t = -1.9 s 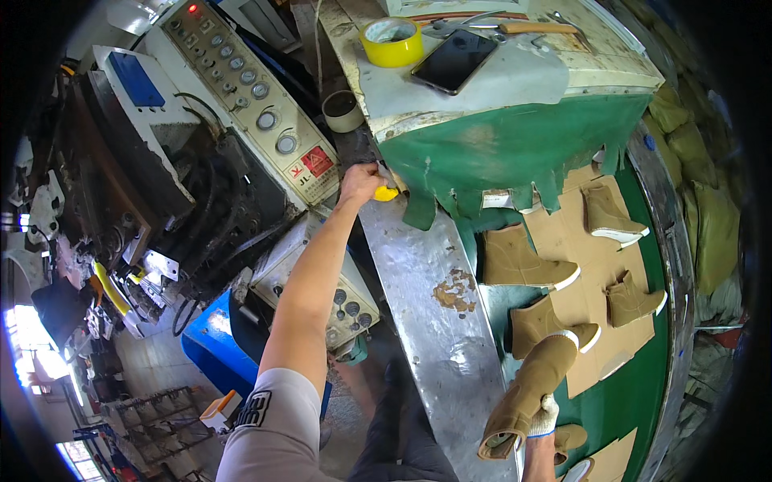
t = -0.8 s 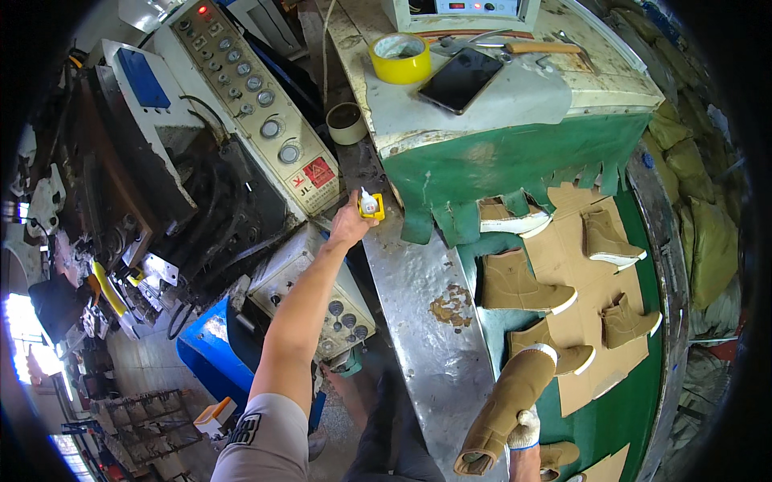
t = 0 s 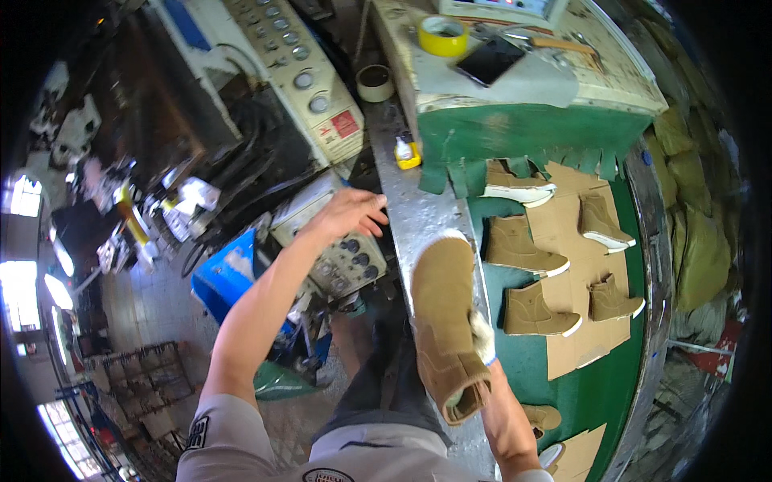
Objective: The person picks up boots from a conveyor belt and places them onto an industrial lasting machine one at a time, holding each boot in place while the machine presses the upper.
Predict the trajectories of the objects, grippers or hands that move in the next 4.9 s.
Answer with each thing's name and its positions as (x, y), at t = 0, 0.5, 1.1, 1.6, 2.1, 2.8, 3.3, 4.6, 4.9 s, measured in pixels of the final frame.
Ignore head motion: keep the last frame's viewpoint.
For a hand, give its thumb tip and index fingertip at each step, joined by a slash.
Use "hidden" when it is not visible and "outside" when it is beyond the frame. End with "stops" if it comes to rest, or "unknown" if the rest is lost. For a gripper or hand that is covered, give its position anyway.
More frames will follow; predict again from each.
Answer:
tan suede boot: (448, 325) (250, 306) (184, 259) (191, 270) (192, 269) (186, 260) (178, 272) (176, 286) hidden
tan suede boot: (537, 313) (537, 313) (537, 313) (537, 313) (537, 313) (537, 313) (537, 313) (222, 310) (199, 291)
left hand: (384, 199)/(384, 208) (223, 275)/(226, 273) (186, 264)/(192, 252) (186, 268)/(209, 259) (190, 269)/(212, 259) (164, 298)/(174, 283) (187, 276)/(166, 267) (182, 327)/(170, 297) (174, 273)/(183, 266)
right hand: (473, 315)/(442, 302) (269, 283)/(269, 276) (192, 238)/(196, 236) (200, 238)/(204, 239) (203, 241)/(206, 253) (322, 261)/(322, 247) (535, 376)/(530, 378) (240, 288)/(244, 272) (212, 268)/(217, 258)

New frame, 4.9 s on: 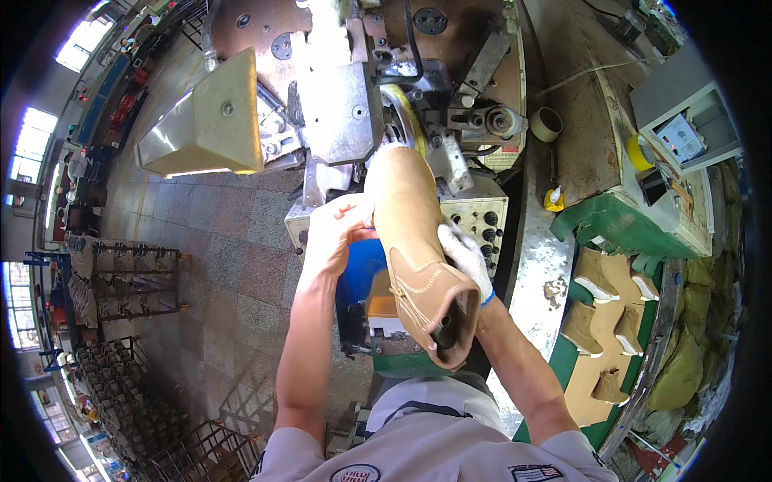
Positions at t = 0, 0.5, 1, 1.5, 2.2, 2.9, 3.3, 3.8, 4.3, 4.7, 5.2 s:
tan suede boot: hidden hidden hidden hidden hidden hidden hidden hidden hidden (369, 377) (586, 403)
tan suede boot: (416, 247) (390, 213) (391, 219) (387, 210) (387, 228) (384, 202) (385, 204) (387, 229) (387, 229) (387, 229) (392, 239)
left hand: (368, 205)/(372, 200) (358, 198)/(366, 194) (358, 198)/(389, 208) (395, 316)/(391, 308) (334, 228)/(350, 220) (360, 198)/(386, 199) (361, 202)/(387, 202) (376, 266)/(368, 256) (378, 320)/(369, 314) (358, 401)/(335, 367) (369, 248)/(328, 221)
right hand: (439, 229)/(426, 216) (414, 188)/(402, 188) (415, 189)/(405, 190) (414, 206)/(406, 205) (411, 198)/(401, 197) (413, 195)/(402, 195) (413, 198)/(403, 198) (455, 217)/(447, 204) (531, 277)/(522, 260) (451, 387)/(459, 315) (573, 384)/(564, 376)

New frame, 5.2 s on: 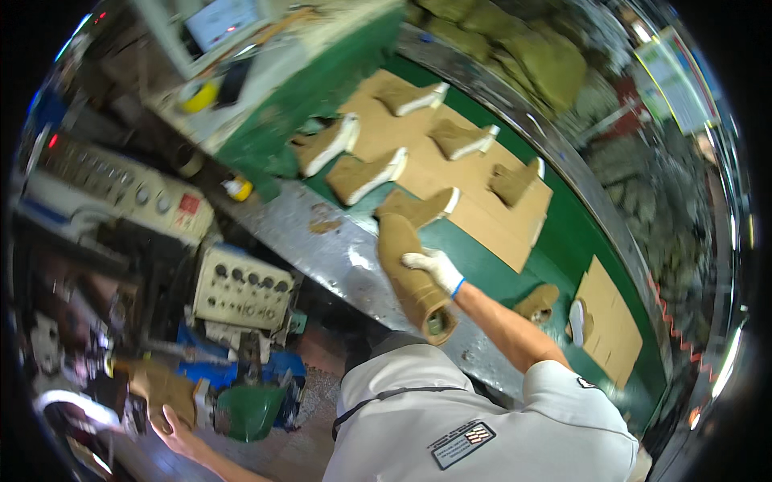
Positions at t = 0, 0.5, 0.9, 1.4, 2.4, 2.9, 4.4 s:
tan suede boot: (410, 271) (537, 257) stops
tan suede boot: (165, 389) (152, 384) hidden hidden hidden hidden (447, 260)
tan suede boot: (419, 208) (416, 222) (373, 221) (211, 354) (178, 358) (190, 347) (158, 389)
left hand: (164, 406)/(154, 412) (156, 398)/(148, 401) (186, 397)/(182, 392) (169, 362)/(171, 359) (156, 382)/(170, 364) (210, 381)/(213, 376) (158, 405)/(146, 408)
right hand: (406, 258)/(402, 257) (427, 220)/(431, 228) (388, 236)/(373, 218) (191, 339)/(190, 334) (150, 351)/(156, 348) (193, 322)/(192, 313) (414, 233)/(428, 237)

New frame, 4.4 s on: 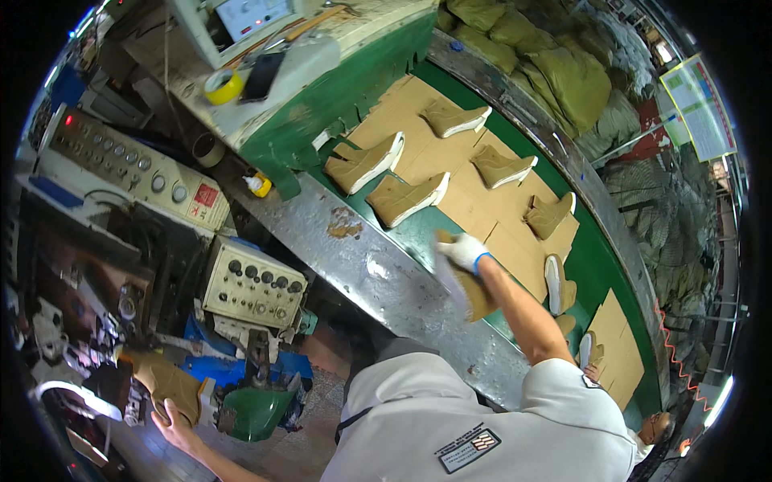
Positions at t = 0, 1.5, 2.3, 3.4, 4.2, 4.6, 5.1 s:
tan suede boot: (464, 275) hidden hidden hidden (524, 294) stops
tan suede boot: (166, 383) (229, 431) hidden hidden (433, 271) (500, 265) (500, 265)
tan suede boot: (404, 198) (234, 346) (203, 338) (220, 335) hidden hidden (164, 383)
tan suede boot: (549, 214) (549, 214) (549, 214) (549, 214) (549, 214) (555, 227) (531, 221)
left hand: (165, 399)/(152, 401) (168, 376)/(169, 371) (163, 376)/(178, 361) (294, 386)/(289, 384) (172, 424)/(168, 422) (251, 288)/(247, 289) (209, 391)/(208, 390)
right hand: (435, 246)/(447, 250) (190, 352)/(189, 345) (159, 345)/(165, 338) (287, 288)/(290, 282) (419, 223)/(411, 221) (551, 233)/(563, 245) (537, 238)/(522, 226)

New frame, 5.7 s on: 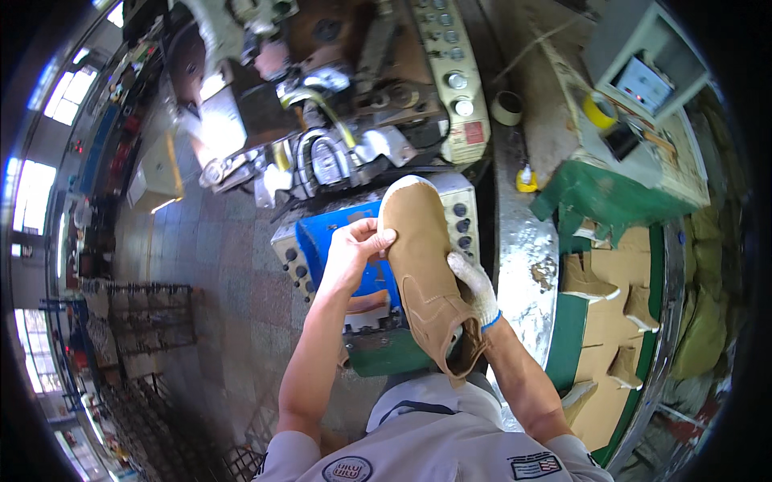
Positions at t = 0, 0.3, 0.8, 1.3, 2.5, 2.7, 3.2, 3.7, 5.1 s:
tan suede boot: (326, 306) (327, 339) hidden hidden (563, 342) (590, 415) (557, 464) stops
tan suede boot: (428, 271) (356, 235) (338, 213) (349, 217) (389, 255) (414, 260) hidden hidden hidden
tan suede boot: (624, 368) (624, 368) (624, 368) (624, 368) (624, 368) (624, 368) (622, 385) (576, 319) (331, 215)
left hand: (393, 234)/(392, 230) (323, 227)/(318, 215) (315, 212)/(342, 212) (333, 238)/(351, 241) (377, 294)/(359, 260) (438, 264)/(419, 232) (490, 245)/(483, 219) (300, 269)/(298, 240) (312, 216)/(340, 216)
right hand: (451, 259)/(433, 245) (376, 214)/(372, 205) (357, 184)/(349, 191) (380, 211)/(378, 225) (591, 335)/(577, 324) (616, 394)/(605, 398) (619, 383)/(618, 389) (577, 326)/(566, 309) (356, 194)/(351, 197)

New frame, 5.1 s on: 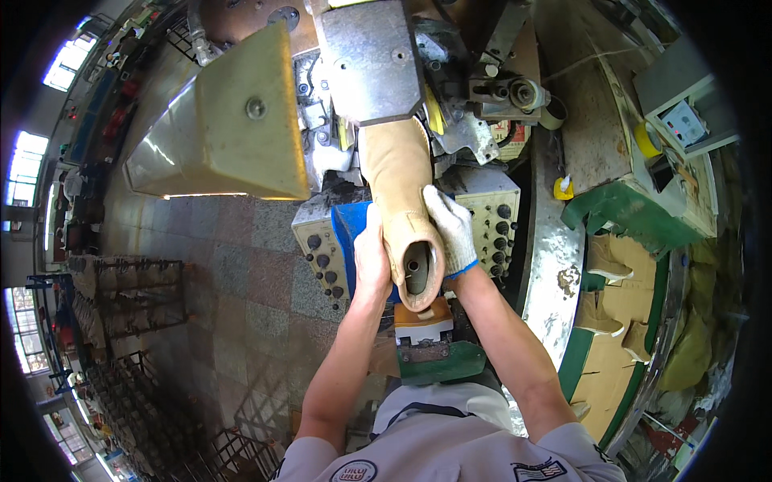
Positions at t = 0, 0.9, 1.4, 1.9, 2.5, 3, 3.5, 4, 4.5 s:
tan suede boot: hidden (378, 354) (325, 388) (592, 357) (584, 401) stops
tan suede boot: (402, 211) (394, 220) (394, 220) (417, 238) (371, 242) (343, 245) (361, 296) (380, 351) (380, 351)
tan suede boot: (636, 342) (636, 342) (636, 342) (636, 342) (636, 355) (649, 346) (505, 293) (410, 211) (401, 211)
left hand: (368, 207)/(397, 209) (402, 319)/(399, 319) (324, 382)/(318, 364) (481, 316)/(455, 283) (502, 246)/(491, 226) (338, 314)/(335, 294) (450, 238)/(448, 244) (369, 198)/(352, 174) (363, 201)/(389, 202)
right hand: (428, 189)/(414, 189) (546, 287)/(534, 279) (536, 329)/(521, 311) (596, 340)/(583, 335) (629, 354)/(623, 358) (633, 356)/(627, 337) (524, 277)/(502, 256) (441, 185)/(431, 165) (431, 183)/(415, 186)

